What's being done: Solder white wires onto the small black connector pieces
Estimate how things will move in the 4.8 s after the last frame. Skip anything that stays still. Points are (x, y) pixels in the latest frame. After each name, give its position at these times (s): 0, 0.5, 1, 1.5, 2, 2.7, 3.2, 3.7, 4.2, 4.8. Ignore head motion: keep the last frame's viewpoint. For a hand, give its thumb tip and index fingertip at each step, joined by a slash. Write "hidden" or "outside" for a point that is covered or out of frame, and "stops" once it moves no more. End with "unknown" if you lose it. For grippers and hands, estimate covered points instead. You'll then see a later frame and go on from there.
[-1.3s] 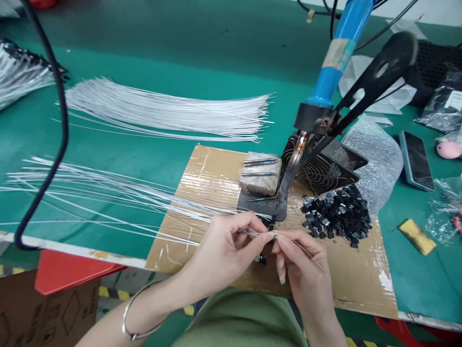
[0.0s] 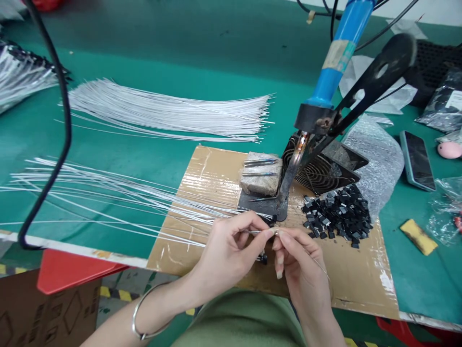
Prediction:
thin silver solder wire: (313, 258) (313, 258) (312, 259) (310, 256) (309, 256) (311, 249) (312, 253) (309, 258) (336, 270) (338, 253)
pair of white wires: (155, 230) (155, 230) (155, 229) (155, 217) (156, 217) (156, 211) (157, 212) (159, 216) stops
small black connector: hidden hidden hidden hidden hidden hidden hidden hidden (306, 216) (300, 223)
left hand: (270, 229)/(269, 243) (270, 229)/(269, 243) (271, 229)/(270, 241) (270, 225)/(268, 233) (268, 227)/(267, 234) (268, 230)/(266, 242) (269, 228)/(268, 237) (269, 225)/(267, 233) stops
right hand: (282, 232)/(276, 237) (281, 232)/(274, 237) (282, 231)/(275, 234) (281, 230)/(274, 227) (275, 230)/(271, 230) (279, 234)/(276, 238) (279, 232)/(275, 233) (283, 230)/(274, 231) (309, 214)/(312, 215) (301, 223)/(302, 219)

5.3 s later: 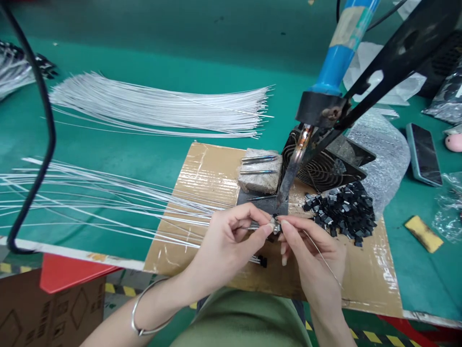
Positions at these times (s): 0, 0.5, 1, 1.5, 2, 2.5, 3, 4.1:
thin silver solder wire: (320, 254) (316, 259) (313, 249) (313, 257) (313, 253) stops
pair of white wires: (154, 214) (157, 213) (156, 210) (156, 207) (156, 203) (156, 202) (155, 202) (152, 203)
small black connector: (276, 227) (277, 226) (276, 220) (275, 214) (275, 208) stops
left hand: (274, 225)/(271, 234) (276, 224)/(274, 235) (271, 220)/(270, 227) (271, 214)/(270, 221) (270, 209)/(270, 217) stops
right hand: (281, 222)/(279, 220) (284, 221)/(278, 221) (313, 234)/(304, 222) (295, 230)/(297, 242) (294, 222)/(296, 238) (294, 219)/(296, 236) stops

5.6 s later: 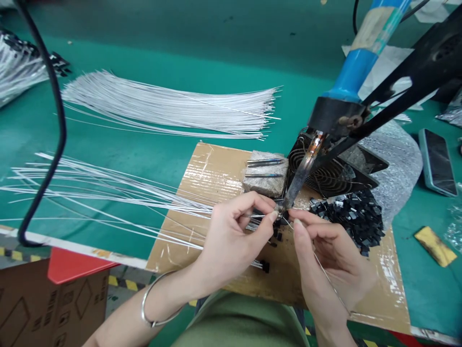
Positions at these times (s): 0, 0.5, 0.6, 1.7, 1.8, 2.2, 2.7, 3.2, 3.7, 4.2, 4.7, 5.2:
thin silver solder wire: (318, 260) (318, 266) (317, 267) (315, 268) (315, 268) (315, 269) (314, 270) (402, 261) (390, 254) (386, 254) (347, 283) (319, 278)
pair of white wires: (155, 204) (158, 204) (157, 204) (155, 204) (155, 204) (155, 205) (154, 206) (146, 204) hidden hidden hidden hidden
pair of white wires: hidden hidden hidden hidden hidden hidden hidden hidden (170, 131) (150, 125) (148, 183) (154, 202)
small black connector: (281, 211) (280, 211) (280, 211) (281, 213) (281, 213) (280, 214) (280, 215) (270, 225) hidden hidden hidden hidden
left hand: (274, 213)/(275, 221) (274, 214)/(276, 222) (274, 214)/(276, 222) (275, 215)/(277, 223) (274, 215)/(277, 224) (272, 217)/(276, 225) (273, 217)/(276, 225) (236, 195)/(242, 197) (227, 133)/(223, 134) (219, 121)/(216, 122) (223, 218)/(215, 226) (238, 227)/(233, 236)

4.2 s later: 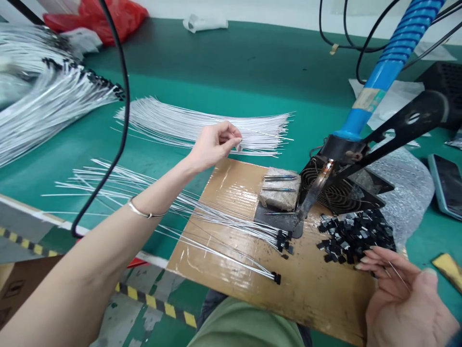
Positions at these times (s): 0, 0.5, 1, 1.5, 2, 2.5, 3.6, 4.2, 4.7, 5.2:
thin silver solder wire: (399, 276) (358, 297) (331, 289) (333, 288) (344, 286) (332, 288) (332, 279) (334, 278) (331, 280) (330, 280)
pair of white wires: (189, 143) (189, 190) (190, 206) (190, 208) (193, 217) (190, 229) (187, 233) (189, 232) (189, 224) (189, 220)
left hand: (242, 141)/(239, 141) (243, 224)/(236, 231) (256, 234)/(250, 242) (267, 245)/(261, 250) (292, 249)/(282, 257) (291, 245)/(284, 254) (288, 245)/(282, 257) (286, 244)/(284, 254) stops
right hand: (425, 268)/(383, 257) (327, 259)/(313, 262) (292, 253)/(291, 268) (292, 252)/(293, 269) (309, 247)/(304, 259) (299, 251)/(292, 250) (298, 250)/(292, 249) (299, 247)/(291, 248) (302, 245)/(291, 241) (295, 248)/(294, 246)

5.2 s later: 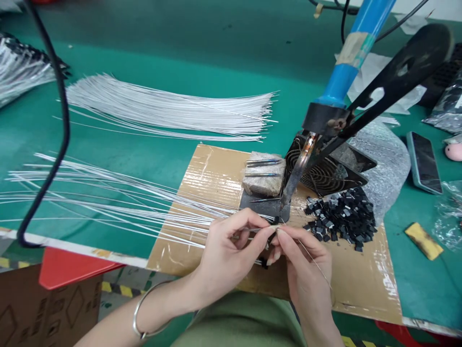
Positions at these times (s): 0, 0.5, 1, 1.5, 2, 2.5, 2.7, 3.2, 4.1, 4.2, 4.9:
thin silver solder wire: (314, 261) (318, 254) (318, 260) (316, 260) (348, 282) (333, 275) (340, 273) (331, 258) (328, 258) (328, 258) (320, 236)
pair of white wires: (157, 216) (156, 215) (157, 215) (158, 218) (160, 216) (160, 216) (160, 216) (165, 213) (168, 211) (169, 211) (168, 207)
small black connector: hidden hidden hidden hidden (305, 232) (302, 234) (304, 231) (283, 229) (282, 231) (282, 231) (281, 223)
left hand: (273, 229)/(270, 238) (272, 231)/(270, 243) (272, 228)/(271, 237) (271, 228)/(271, 234) (272, 227)/(274, 231) (272, 226)/(272, 229) (270, 224)/(271, 229) (278, 227)/(277, 235) (281, 229)/(276, 240) (281, 228)/(276, 239) (280, 222)/(276, 230)
right hand: (280, 234)/(278, 232) (282, 235)/(279, 239) (283, 233)/(278, 233) (292, 231)/(283, 228) (309, 229)/(308, 233) (307, 236)/(306, 235) (308, 234)/(305, 230) (290, 225)/(289, 228) (286, 226)/(285, 231) (287, 226)/(284, 231) (314, 228)/(302, 205)

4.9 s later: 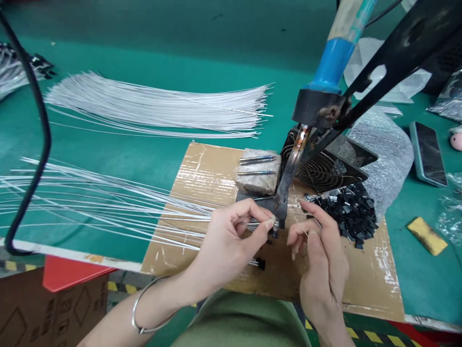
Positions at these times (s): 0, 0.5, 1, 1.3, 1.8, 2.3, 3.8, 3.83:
thin silver solder wire: (318, 236) (316, 265) (319, 260) (319, 259) (319, 260) (317, 258) stops
small black connector: (276, 224) (274, 217) (275, 208) stops
left hand: (275, 222)/(271, 231) (271, 215)/(269, 223) (272, 209)/(268, 213) (271, 208)/(268, 213) (269, 209)/(267, 214) stops
right hand: (311, 228)/(299, 204) (297, 232)/(297, 244) (293, 224)/(298, 242) (294, 224)/(298, 242) (294, 224)/(298, 243) (294, 221)/(296, 241) (292, 220)/(294, 237) (292, 220)/(294, 237)

